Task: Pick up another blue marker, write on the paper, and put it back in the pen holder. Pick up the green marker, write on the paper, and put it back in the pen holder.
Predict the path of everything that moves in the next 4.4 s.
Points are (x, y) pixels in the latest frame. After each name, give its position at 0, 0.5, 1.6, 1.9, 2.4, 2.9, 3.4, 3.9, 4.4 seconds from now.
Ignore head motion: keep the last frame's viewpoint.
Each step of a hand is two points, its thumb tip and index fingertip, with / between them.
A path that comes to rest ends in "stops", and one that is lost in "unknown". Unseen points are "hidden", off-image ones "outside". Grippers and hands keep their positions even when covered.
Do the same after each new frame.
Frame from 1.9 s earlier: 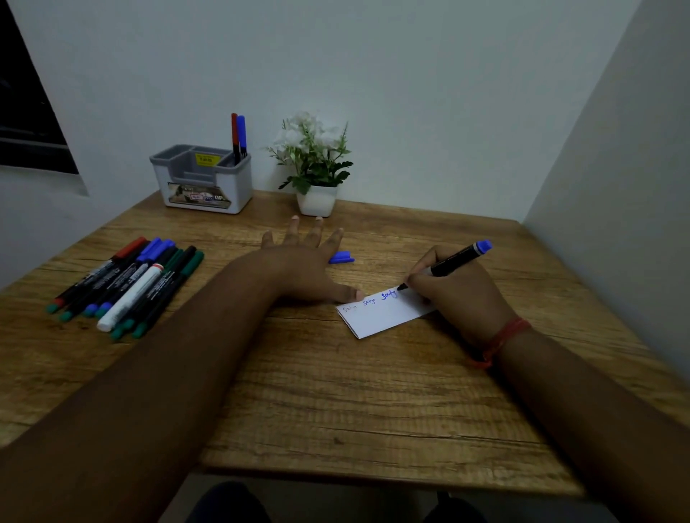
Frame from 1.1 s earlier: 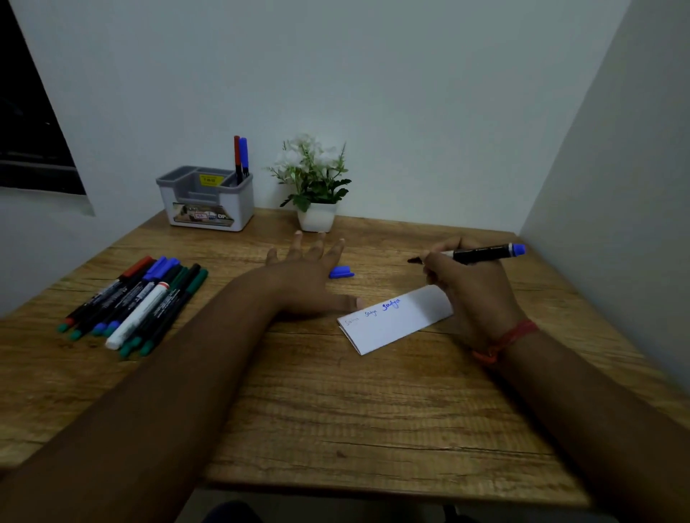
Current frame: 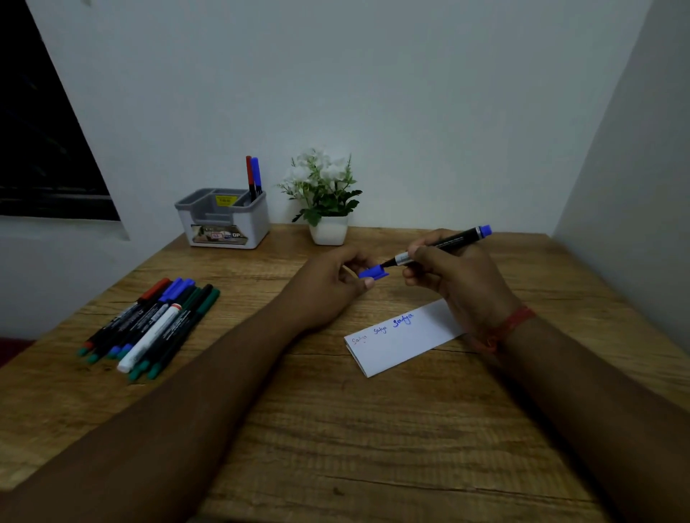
black marker with blue end: (440, 246) (431, 250) (343, 216) (264, 185) (256, 181) stops
blue marker cap: (373, 273) (382, 271) (329, 261) hidden hidden hidden (251, 167) stops
green marker: (184, 332) (184, 332) (184, 332) (184, 332) (184, 332) (184, 332) (184, 332) (186, 332) (267, 294)
left hand: (373, 278)/(378, 263) (375, 274)/(384, 261) (283, 232)/(269, 189) (201, 245)/(182, 204) (204, 239)/(187, 203) (207, 247)/(188, 210) (218, 268)/(217, 259) (235, 293)/(209, 291) (294, 233)/(273, 250)
right hand: (414, 250)/(410, 252) (402, 254)/(407, 258) (323, 227)/(326, 222) (264, 185)/(271, 184) (254, 156)/(254, 149) (255, 160)/(257, 138) (246, 241)/(246, 222) (324, 286)/(324, 265) (321, 280)/(332, 268)

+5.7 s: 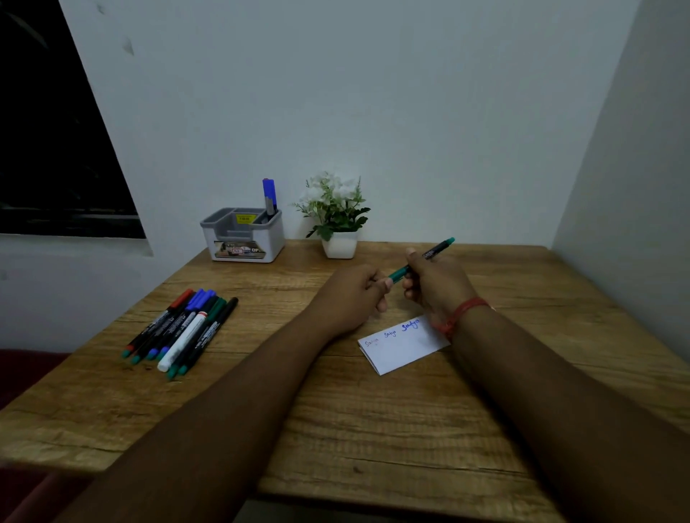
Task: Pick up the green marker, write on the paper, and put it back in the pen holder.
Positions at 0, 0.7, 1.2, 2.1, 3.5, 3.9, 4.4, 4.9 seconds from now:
green marker: (420, 260) (443, 249) (432, 256) (486, 290) (474, 293) (476, 294) stops
green marker cap: (398, 275) (373, 283) (381, 296) (373, 300) stops
left hand: (388, 277)/(384, 292) (367, 283)/(365, 295) (376, 290)/(369, 295) (393, 318)/(369, 260) (395, 327)/(372, 263) stops
right hand: (409, 250)/(404, 266) (437, 237)/(432, 255) (424, 242)/(421, 260) (445, 305)/(445, 298) (445, 312)/(445, 312) (449, 312)/(451, 314) stops

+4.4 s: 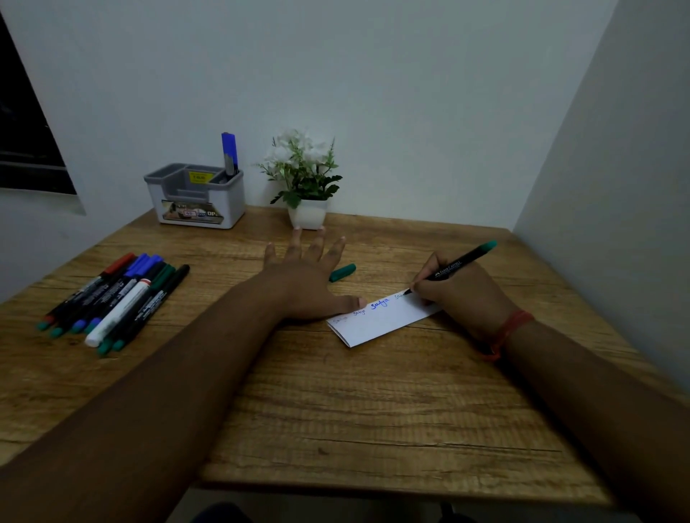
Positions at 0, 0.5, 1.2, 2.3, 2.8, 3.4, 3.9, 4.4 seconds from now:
green marker: (452, 267) (454, 266) (484, 232) (441, 225) (416, 236) (409, 222) (354, 202) (238, 156)
green marker cap: (343, 273) (343, 273) (343, 273) (357, 252) (367, 255) (371, 243) (342, 254) (262, 157)
left hand: (364, 303)/(343, 236) (365, 303)/(344, 236) (364, 290)/(340, 236) (352, 259)/(357, 248) (360, 260)/(364, 251) (362, 248)/(368, 244) (270, 240)/(254, 196) (171, 232)/(153, 193)
right hand: (420, 286)/(420, 286) (423, 285)/(422, 287) (433, 243)/(443, 240) (403, 222)/(409, 232) (381, 237)/(390, 244) (377, 221)/(382, 232) (328, 237)/(336, 218) (245, 153)/(252, 157)

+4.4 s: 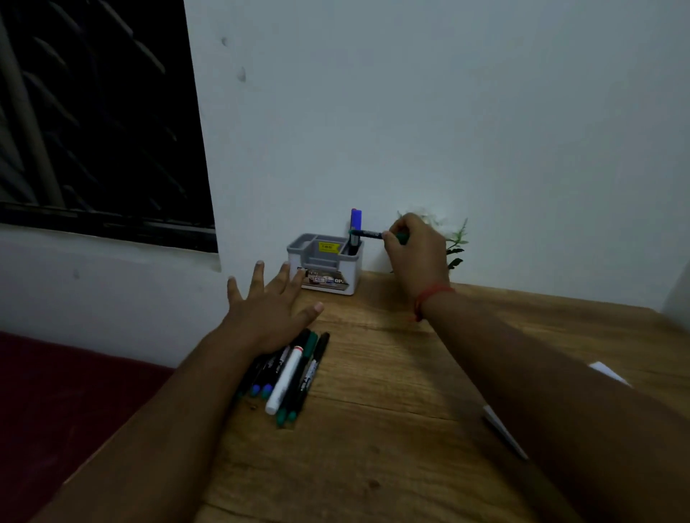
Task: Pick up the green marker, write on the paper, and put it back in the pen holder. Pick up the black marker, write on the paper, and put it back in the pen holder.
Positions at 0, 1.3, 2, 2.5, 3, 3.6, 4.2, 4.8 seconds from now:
green marker: (379, 235) (351, 235) stops
green marker cap: (402, 236) (351, 223) stops
black marker with green end: (309, 376) (309, 376) (390, 355) (541, 308) (549, 314) (565, 315) (584, 314) (649, 339)
black marker cap: (322, 344) (322, 344) (411, 324) (480, 308) (495, 328) (496, 345) (496, 360) (485, 361)
left hand: (320, 303)/(301, 265) (324, 314)/(316, 314) (398, 292)/(382, 305) (472, 306)/(474, 317) (497, 329)/(502, 338) (516, 324)/(503, 329) (503, 355)/(488, 352) (517, 382)/(476, 304)
right hand: (386, 233)/(392, 236) (399, 323)/(400, 287) (453, 346)/(455, 323) (538, 293)/(540, 291) (504, 314)/(502, 315) (537, 296)/(537, 311) (555, 297)/(556, 312) (585, 346)/(582, 340)

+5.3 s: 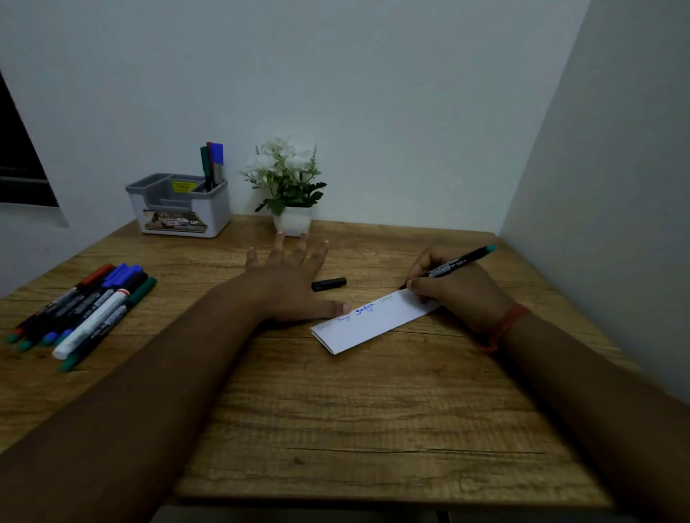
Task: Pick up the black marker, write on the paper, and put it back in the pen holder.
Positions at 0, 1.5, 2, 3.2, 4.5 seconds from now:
black marker with green end: (450, 266) (446, 265) (449, 264) (474, 254) (445, 252)
black marker cap: (329, 284) (329, 284) (329, 284) (329, 284) (367, 268)
left hand: (348, 309)/(327, 240) (349, 310)/(328, 240) (350, 310)/(329, 240) (351, 308)/(329, 239) (362, 274)/(370, 264)
right hand: (413, 285)/(412, 282) (417, 284)/(418, 285) (420, 284)/(420, 284) (431, 269)/(435, 268) (402, 261)/(403, 259)

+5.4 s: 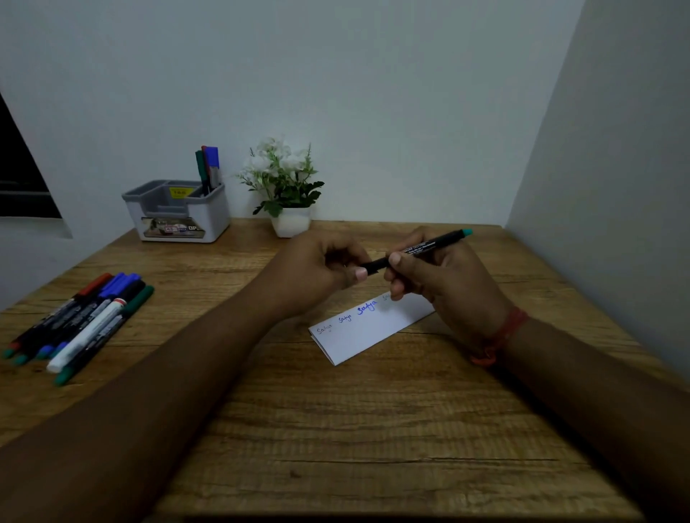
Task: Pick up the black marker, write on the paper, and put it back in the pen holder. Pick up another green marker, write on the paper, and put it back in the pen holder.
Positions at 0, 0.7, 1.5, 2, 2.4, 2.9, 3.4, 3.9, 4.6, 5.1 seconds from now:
black marker with green end: (418, 250) (387, 231) (177, 129) (176, 170) (168, 170) stops
black marker cap: (374, 266) (355, 265) hidden hidden (164, 157) stops
green marker: (105, 335) (105, 335) (105, 335) (105, 335) (105, 335) (105, 335) (112, 337) (158, 314) (358, 231) (387, 234)
left hand: (363, 272)/(370, 266) (323, 250)/(309, 194) (124, 237)/(103, 198) (133, 247)/(111, 205) (134, 250)/(119, 210) (153, 275)/(134, 278) (176, 280)/(152, 278) (204, 264)/(179, 272) (305, 246)/(314, 250) (346, 260)/(339, 264)
right hand: (394, 256)/(393, 260) (372, 223)/(368, 225) (182, 131)/(195, 140) (171, 149)/(170, 146) (158, 137)/(144, 112) (214, 272)/(209, 245) (302, 292)/(295, 269) (300, 298)/(297, 279) (377, 221)/(383, 212) (364, 233)/(362, 245)

